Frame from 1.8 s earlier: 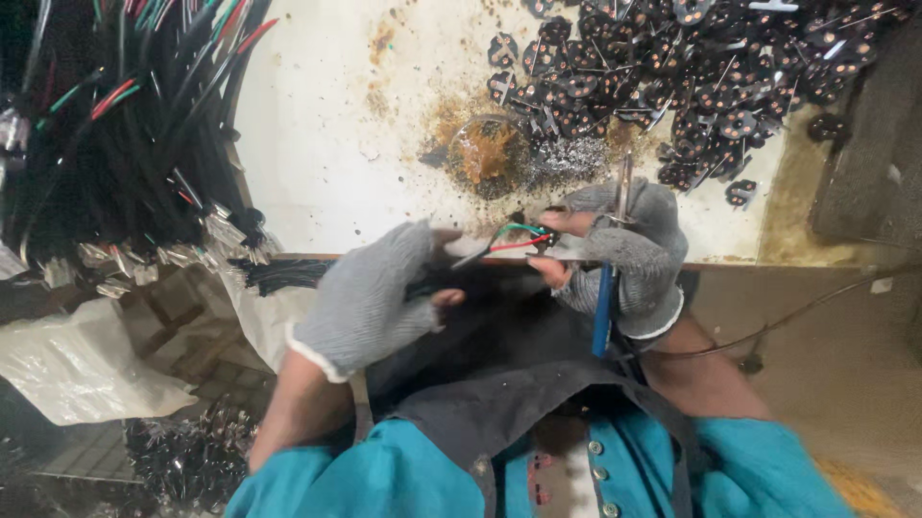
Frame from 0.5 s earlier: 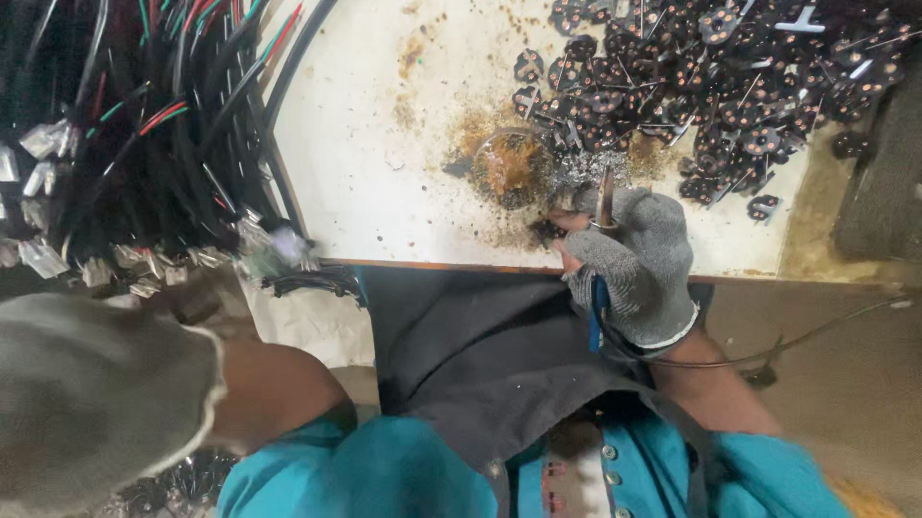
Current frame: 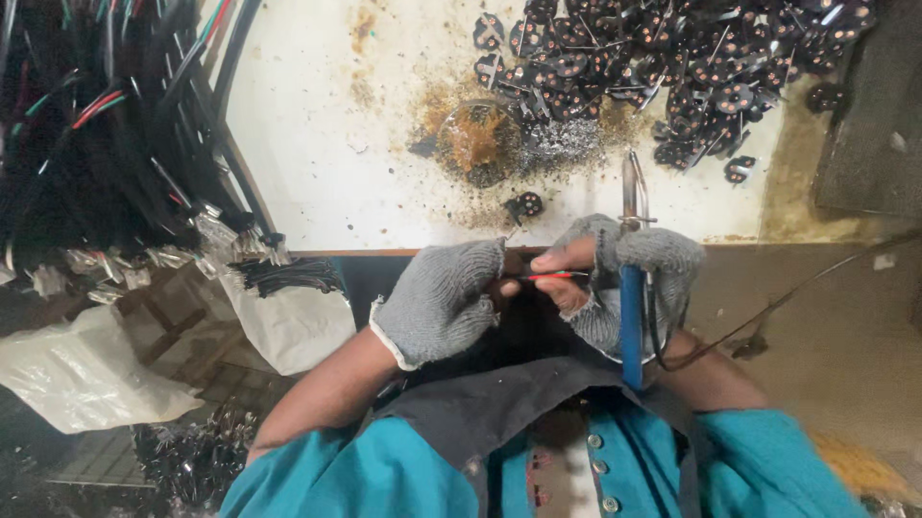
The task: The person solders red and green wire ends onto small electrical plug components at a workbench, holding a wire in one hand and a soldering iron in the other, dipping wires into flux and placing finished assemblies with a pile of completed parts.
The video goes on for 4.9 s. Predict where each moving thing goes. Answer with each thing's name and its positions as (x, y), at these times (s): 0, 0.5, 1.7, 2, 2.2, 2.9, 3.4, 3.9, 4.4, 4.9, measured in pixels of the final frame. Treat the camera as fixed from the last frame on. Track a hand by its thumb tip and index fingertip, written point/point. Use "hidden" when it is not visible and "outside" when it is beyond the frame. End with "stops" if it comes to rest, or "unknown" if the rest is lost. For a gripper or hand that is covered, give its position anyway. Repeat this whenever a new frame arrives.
blue-handled soldering iron: (631, 270) (618, 272) (619, 252) (607, 261) (627, 258) (592, 242) (590, 246) (589, 294) (579, 297) (579, 297)
black cable with red and green wires: (483, 283) (467, 292) (461, 275) (456, 271) (427, 270) (385, 210) (447, 257) (452, 257) stops
round black plug component: (529, 204) (529, 204) (529, 204) (529, 204) (529, 204) (530, 206) (512, 224) stops
left hand: (503, 294)/(509, 274) (516, 290)/(527, 250) (505, 273)/(503, 264) (513, 268)/(505, 262) (475, 245)/(465, 246) (453, 178)/(434, 187) (496, 262)/(493, 246) (502, 262)/(496, 243) (504, 263)/(484, 246) (508, 257)/(490, 242)
right hand: (542, 274)/(542, 257) (541, 271)/(539, 261) (535, 258)/(548, 253) (532, 258)/(537, 253) (550, 242)/(558, 239) (547, 222)/(560, 235) (528, 273)/(541, 233) (554, 301)/(558, 265) (553, 295)/(557, 294) (552, 281)/(574, 301)

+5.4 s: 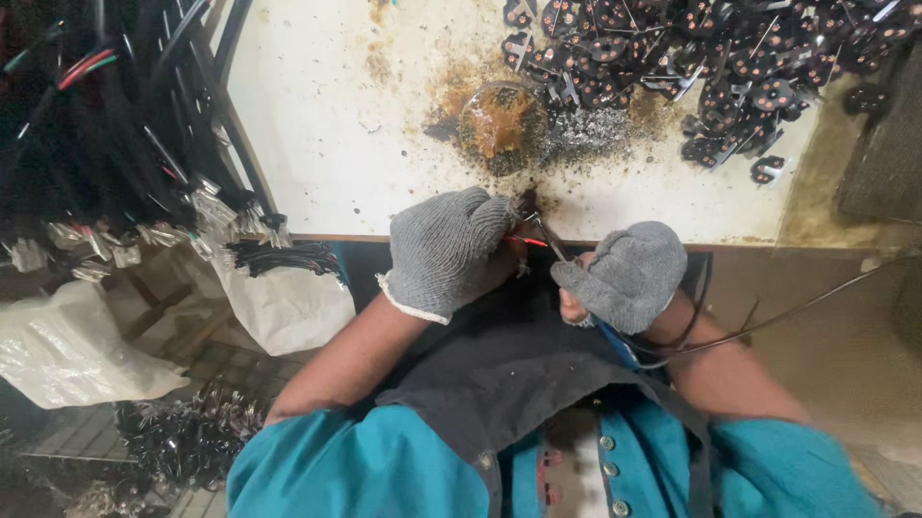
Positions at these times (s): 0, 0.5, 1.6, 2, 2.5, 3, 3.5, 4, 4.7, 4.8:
blue-handled soldering iron: (585, 291) (587, 290) (605, 223) (628, 234) (615, 227) (628, 213) (615, 238) (635, 243) (627, 241) (624, 252)
black cable with red and green wires: (465, 243) (465, 241) (469, 243) (470, 240) (472, 240) (468, 237) (469, 252) (473, 257) (466, 270) (464, 264)
round black plug component: (527, 214) (527, 214) (527, 218) (533, 212) (527, 213) (530, 197) (535, 207) (551, 225) (520, 192) (516, 195)
left hand: (516, 249)/(496, 233) (520, 246)/(501, 231) (519, 243)/(508, 227) (523, 242)/(505, 227) (524, 243)/(503, 226) (519, 243)/(516, 216) (518, 254)/(509, 240) (516, 257)/(504, 247) (527, 278)/(512, 269) (526, 270)/(510, 267)
right hand: (557, 276)/(567, 289) (561, 274)/(571, 282) (551, 225)/(551, 206) (560, 231)/(570, 215) (532, 243)/(549, 222) (546, 224)/(552, 221) (520, 254)/(540, 235) (547, 250)/(555, 237) (544, 269)/(557, 259) (540, 267)/(551, 259)

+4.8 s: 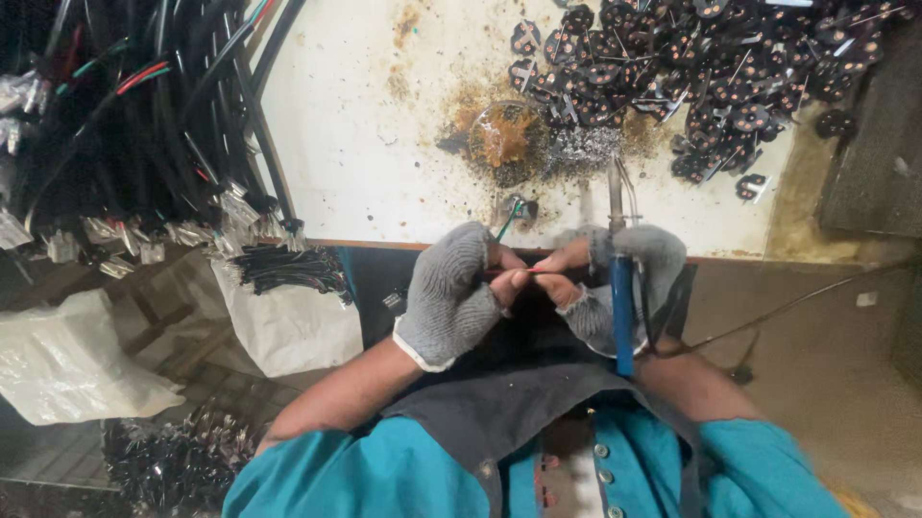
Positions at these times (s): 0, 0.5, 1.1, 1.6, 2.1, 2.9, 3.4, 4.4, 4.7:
blue-handled soldering iron: (621, 265) (640, 237) (630, 245) (615, 258) (572, 244) (578, 239) (575, 239) (576, 304) (573, 308)
black cable with red and green wires: (468, 273) (406, 207) (415, 199) (448, 277) (456, 266) (460, 247) stops
round black plug component: (519, 209) (441, 117) (448, 118) (523, 234) (535, 237) (526, 223) stops
left hand: (528, 279)/(512, 276) (470, 192)/(451, 196) (476, 181)/(458, 184) (504, 299)/(491, 292) (510, 292)/(502, 275) (506, 248)/(497, 237) (507, 243)/(495, 236) (508, 235)/(500, 227) (511, 240)/(502, 230)
right hand: (541, 279)/(551, 271) (564, 223)/(573, 219) (558, 230)/(566, 226) (535, 252)/(552, 223) (535, 234)/(532, 223) (533, 240)/(534, 210) (538, 241)/(535, 213) (551, 306)/(553, 288) (557, 314)/(554, 294)

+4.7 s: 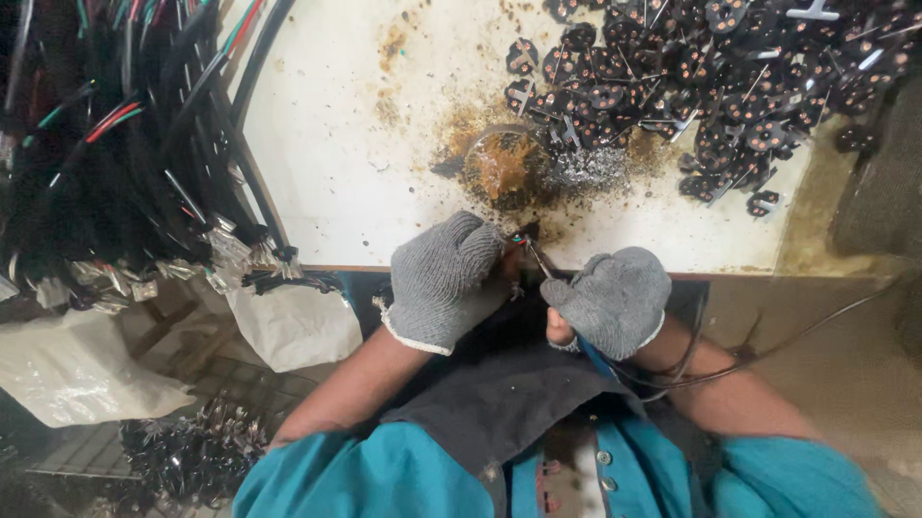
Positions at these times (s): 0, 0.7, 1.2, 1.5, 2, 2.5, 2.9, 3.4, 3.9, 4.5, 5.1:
blue-handled soldering iron: (576, 315) (586, 312) (574, 310) (576, 309) (586, 317) (602, 307) (607, 265) (587, 255) (586, 260) (838, 260) (790, 232)
black cable with red and green wires: (461, 268) (461, 266) (462, 266) (463, 265) (461, 264) (463, 263) (464, 262) (466, 261) (427, 275) hidden hidden
round black plug component: (762, 203) (762, 203) (762, 203) (762, 203) (762, 203) (762, 203) (762, 203) (762, 203) (762, 203) (762, 203) (728, 200)
left hand: (511, 254)/(502, 246) (515, 254)/(495, 250) (516, 249)/(497, 249) (514, 250)/(495, 250) (516, 250)/(497, 246) (513, 247)/(497, 243) (511, 241)/(494, 246) (516, 253)/(497, 251) (420, 289)/(421, 265) (540, 302)/(538, 277) (536, 300)/(534, 280)
right hand: (560, 321)/(557, 301) (563, 319)/(560, 299) (559, 314)/(551, 290) (560, 310)/(552, 288) (566, 309)/(558, 293) (565, 302)/(575, 289) (562, 247)/(564, 236) (538, 242)/(531, 226) (540, 247)/(538, 229) (767, 220)/(814, 221) (726, 204)/(748, 204)

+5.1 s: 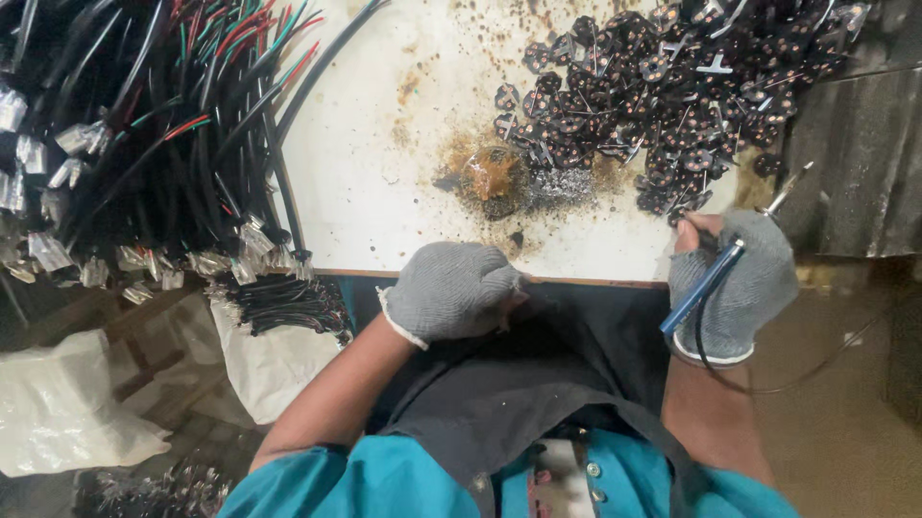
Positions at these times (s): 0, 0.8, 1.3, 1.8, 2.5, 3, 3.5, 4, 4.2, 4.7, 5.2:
blue-handled soldering iron: (736, 249) (625, 277) (637, 301) (594, 299) (607, 301) (574, 274) (575, 272) (581, 266) (578, 271) (576, 275) (636, 314)
round black plug component: (680, 219) (560, 260) (591, 297) hidden hidden (518, 262) stops
black cable with red and green wires: (284, 183) (284, 183) (284, 183) (284, 183) (284, 183) (284, 183) (284, 183) (284, 183) (284, 183) (283, 181) (480, 333)
right hand: (682, 228)/(700, 227) (574, 264)/(574, 253) (561, 301)/(564, 282) (532, 300)/(541, 294) (556, 285)/(546, 264) (522, 269)/(547, 250) (524, 267)/(541, 252) (525, 263)/(542, 249) (526, 266)/(543, 254) (523, 263)/(548, 259) (551, 306)/(553, 296)

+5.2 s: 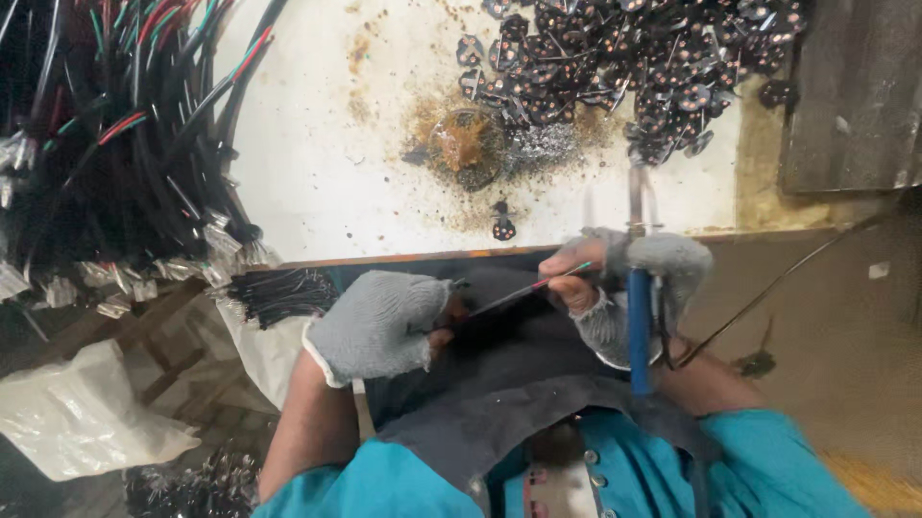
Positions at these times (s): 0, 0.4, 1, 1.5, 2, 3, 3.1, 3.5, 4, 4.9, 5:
blue-handled soldering iron: (637, 276) (615, 281) (613, 270) (612, 262) (615, 265) (555, 248) (555, 249) (573, 266) (574, 280) (567, 298) (567, 300)
black cable with red and green wires: (473, 312) (458, 298) (456, 304) (450, 284) (437, 288) (364, 217) (381, 252) (418, 261) stops
left hand: (455, 341)/(467, 305) (513, 296)/(503, 294) (515, 310)/(499, 290) (509, 285)/(504, 279) (491, 271)/(477, 272) (429, 192)/(413, 195) (448, 228)/(433, 229) (489, 243)/(482, 243) (490, 246)/(479, 238) stops
right hand: (545, 277)/(547, 266) (535, 284)/(535, 276) (535, 289)/(533, 282) (532, 271)/(535, 267) (538, 269)/(543, 263) (506, 245)/(523, 238) (502, 250)/(523, 237) (537, 292)/(548, 233) (529, 283)/(547, 242) (548, 298)/(538, 278) (552, 299)/(543, 280)

